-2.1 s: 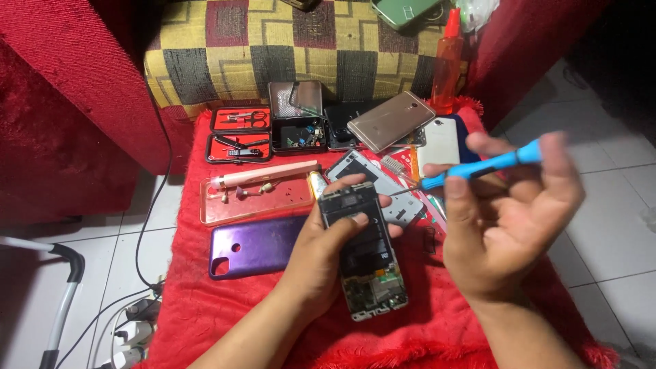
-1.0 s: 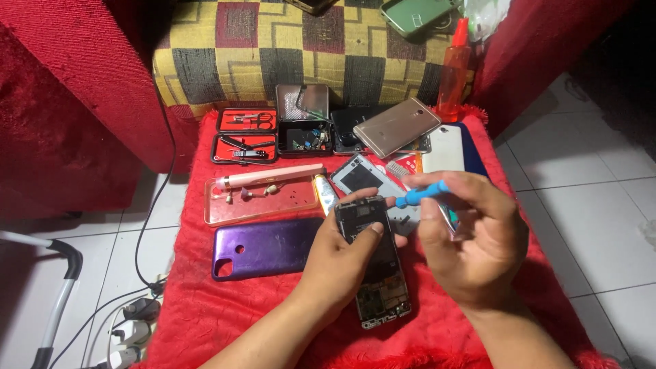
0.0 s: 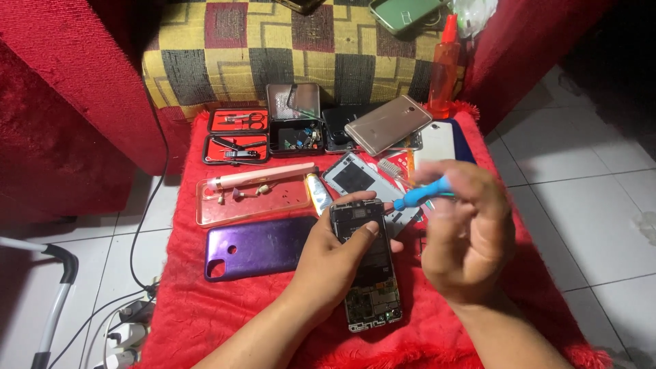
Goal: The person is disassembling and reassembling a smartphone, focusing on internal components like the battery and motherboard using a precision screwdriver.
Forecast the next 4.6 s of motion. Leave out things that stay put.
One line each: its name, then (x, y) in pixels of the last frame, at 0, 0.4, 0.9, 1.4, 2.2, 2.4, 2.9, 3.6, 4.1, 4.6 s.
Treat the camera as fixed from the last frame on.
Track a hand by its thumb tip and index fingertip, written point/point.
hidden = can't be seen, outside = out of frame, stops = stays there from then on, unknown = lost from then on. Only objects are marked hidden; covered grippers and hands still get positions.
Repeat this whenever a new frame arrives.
opened smartphone with exposed battery: (367, 266) (367, 266) (365, 267) (364, 267) (363, 266) (363, 266) (364, 266) (367, 259) (362, 263) (324, 236)
blue precision screwdriver: (418, 196) (422, 194) (419, 200) (423, 196) (421, 200) (426, 197) (449, 182) (383, 186) (402, 173) (422, 207)
black plastic speaker cover: (357, 212) (357, 213) (356, 215) (354, 215) (354, 214) (354, 215) (354, 214) (346, 208) (347, 209) (308, 179)
left hand: (372, 230)/(369, 195) (372, 230)/(369, 197) (372, 222)/(370, 198) (370, 224)/(370, 200) (369, 222)/(369, 197) (371, 223)/(370, 198) (368, 222)/(366, 198) (359, 222)/(360, 192) (355, 225)/(360, 189) (310, 193)/(315, 168)
right hand: (441, 205)/(450, 177) (449, 204)/(459, 173) (423, 207)/(460, 186) (434, 200)/(463, 177) (415, 208)/(460, 184) (425, 200)/(463, 174) (448, 189)/(477, 176) (380, 214)/(380, 201) (400, 203)/(401, 195) (403, 211)/(396, 203)

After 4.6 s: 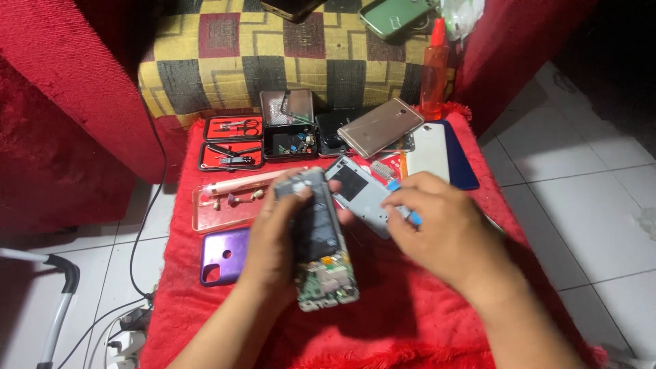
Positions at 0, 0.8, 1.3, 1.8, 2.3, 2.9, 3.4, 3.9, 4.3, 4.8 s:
opened smartphone with exposed battery: (317, 239) (292, 224) (298, 227) (309, 241) (322, 249) (332, 256) (343, 272) (329, 262) (330, 263) (339, 273)
blue precision screwdriver: (407, 208) (351, 316) stops
thin metal pry tool: hidden (346, 233) (346, 233) (374, 213) (414, 182) (406, 197) (407, 190) (398, 276) (423, 224) (403, 209)
black plastic speaker cover: (300, 183) (271, 173) (278, 176) (295, 187) (316, 195) (332, 203) (355, 223) (329, 205) (331, 207) (347, 218)
left hand: (302, 197)/(308, 172) (276, 188)/(274, 154) (279, 179)/(280, 159) (260, 185)/(305, 166) (280, 184)/(331, 173) (300, 189)/(347, 183) (326, 203)/(377, 213) (297, 194)/(349, 187) (296, 194)/(347, 185) (321, 197)/(365, 207)
right hand: (394, 213)/(387, 205) (447, 202)/(453, 204) (399, 216)/(415, 210) (376, 250)/(384, 252) (468, 167)/(477, 164) (440, 187)/(459, 185) (384, 219)/(390, 196) (357, 249)/(357, 243) (386, 223)/(406, 208) (377, 225)/(387, 213)

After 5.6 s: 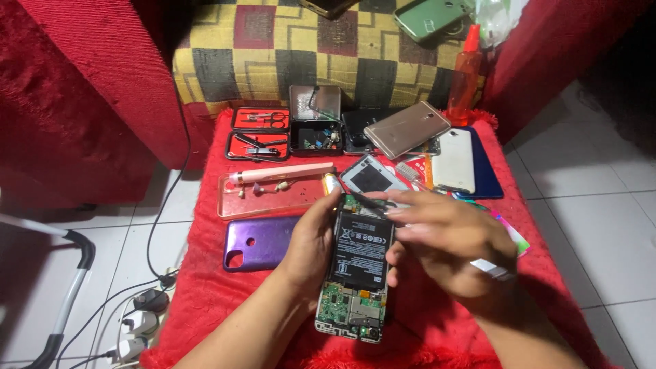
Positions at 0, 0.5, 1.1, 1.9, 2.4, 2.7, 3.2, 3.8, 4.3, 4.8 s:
opened smartphone with exposed battery: (359, 266) (359, 265) (321, 217) (326, 218) (369, 266) (372, 275) (329, 220) (369, 252) stops
thin metal pry tool: (472, 261) (452, 187) (430, 228) (402, 283) stops
black plastic speaker cover: (363, 199) (380, 202) (295, 160) (303, 162) (398, 171) (430, 157) (414, 165) (371, 170) stops
small green circuit board: (352, 203) (347, 202) hidden hidden (367, 208) (377, 214) (313, 167) (368, 193) stops
left hand: (338, 184)/(395, 200) (355, 196)/(379, 204) (268, 158)/(318, 155) (279, 160)/(312, 161) (325, 180)/(389, 195) (345, 203)/(400, 211) (280, 165)/(331, 149) (357, 199)/(377, 191) (343, 204)/(373, 184) (348, 227)/(375, 191)
right hand: (401, 241)/(417, 232) (437, 189)/(439, 177) (386, 256)/(384, 244) (383, 245)/(394, 236) (413, 187)/(418, 181) (441, 172)/(442, 147) (425, 176)/(431, 170) (412, 172)/(406, 154) (404, 211)/(396, 184) (399, 216)/(387, 208)

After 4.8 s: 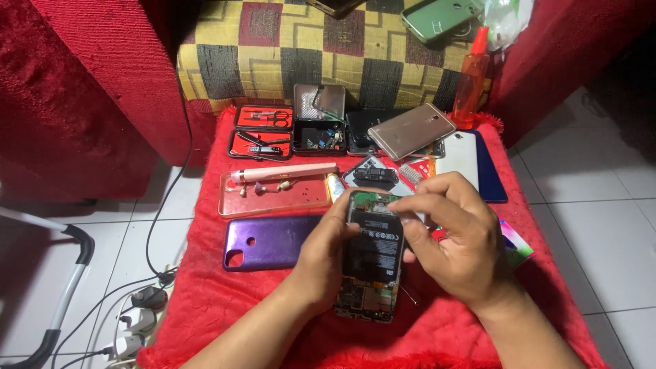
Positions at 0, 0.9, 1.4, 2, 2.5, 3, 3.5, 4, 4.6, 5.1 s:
opened smartphone with exposed battery: (372, 256) (355, 237) (394, 267) stops
blue precision screwdriver: hidden (502, 162) (488, 193) (475, 196) (450, 199) (453, 199) (460, 195) (467, 195) stops
small green circuit board: (371, 199) (343, 179) (382, 209) (383, 210) (382, 212) (383, 215) stops
left hand: (354, 230)/(383, 195) (316, 179)/(367, 159) (359, 210)/(408, 190) (361, 212)/(408, 193) (362, 212)/(406, 196) (362, 214)/(405, 203) (365, 215)/(410, 204) stops
right hand: (406, 220)/(394, 211) (461, 188)/(534, 144) (440, 210)/(539, 183) (432, 212)/(521, 189) (431, 210)/(503, 198) (447, 216)/(486, 188) (462, 200)/(493, 180) (484, 211)/(507, 178) (457, 202)/(502, 178) (474, 207)/(504, 173)

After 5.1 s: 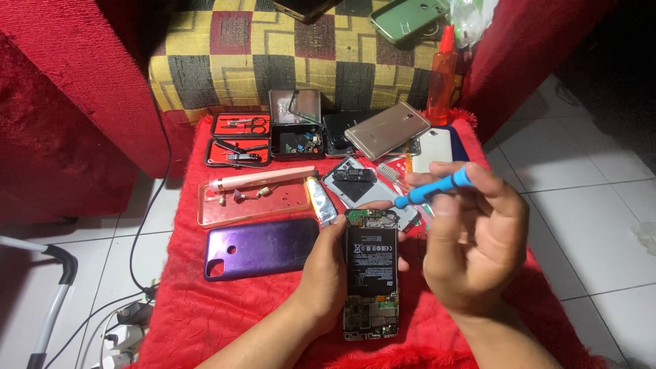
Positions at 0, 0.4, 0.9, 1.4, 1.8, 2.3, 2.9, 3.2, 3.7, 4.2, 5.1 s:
opened smartphone with exposed battery: (371, 274) (371, 272) (371, 275) (354, 282) (359, 279) (343, 265) (344, 270) (347, 272) (328, 253) (302, 228) (279, 217)
blue precision screwdriver: (432, 191) (431, 189) (452, 187) (425, 177) (414, 179) (395, 212) (387, 221) (387, 222) (414, 190) (406, 295) (406, 295)
thin metal pry tool: hidden hidden hidden hidden hidden (381, 296) (381, 296) (381, 296) (381, 296) (381, 296) (355, 275)
small green circuit board: (364, 215) (363, 215) (364, 215) (357, 220) (357, 219) (336, 207) (339, 215) (340, 215) (312, 196) (279, 173) (250, 167)
left hand: (341, 216)/(387, 201) (340, 215)/(386, 202) (340, 215)/(386, 203) (314, 188)/(376, 192) (317, 191)/(386, 197) (314, 202)/(358, 182) (322, 205)/(364, 187) (320, 201)/(370, 189) (286, 183)/(336, 175) (257, 172)/(284, 157) (220, 172)/(257, 148)
right hand: (443, 205)/(468, 171) (423, 203)/(471, 169) (438, 201)/(503, 170) (415, 191)/(457, 158) (399, 187)/(434, 161) (377, 224)/(374, 201) (367, 231)/(360, 215) (370, 228)/(366, 217) (413, 203)/(384, 183) (421, 206)/(421, 200) (379, 284)/(386, 292)

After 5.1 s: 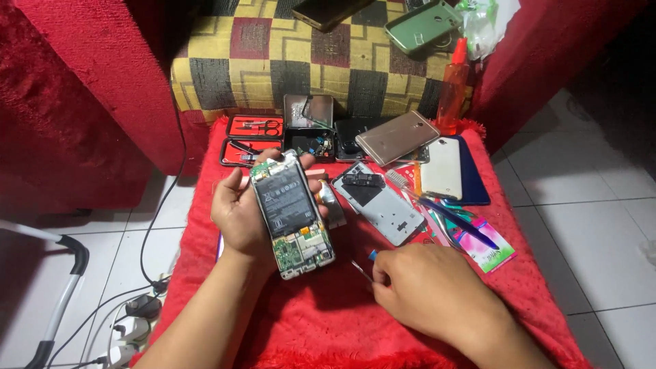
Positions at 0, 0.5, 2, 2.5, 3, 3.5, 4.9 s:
opened smartphone with exposed battery: (292, 215) (359, 268) (355, 274) (354, 274) (351, 280) (352, 279) (293, 215)
blue precision screwdriver: (374, 256) (374, 256) (374, 256) (374, 256) (374, 256) (374, 256) (405, 282)
thin metal pry tool: (364, 273) (411, 213) (394, 216) (392, 224) (400, 209) (432, 195) hidden
small green circuit board: (266, 166) (351, 212) (354, 219) (356, 217) (363, 224) (369, 222) (351, 301)
left hand: (238, 169)/(274, 148) (328, 208)/(371, 202) (330, 205)/(370, 213) (337, 206)/(374, 215) (348, 212)/(383, 220) (345, 206)/(384, 219) (245, 147)/(288, 157)
right hand: (386, 284)/(393, 292) (406, 220)/(401, 208) (396, 219)/(394, 212) (385, 232)/(385, 222) (397, 216)/(391, 213) (434, 199)/(430, 193) (408, 274)/(413, 275)

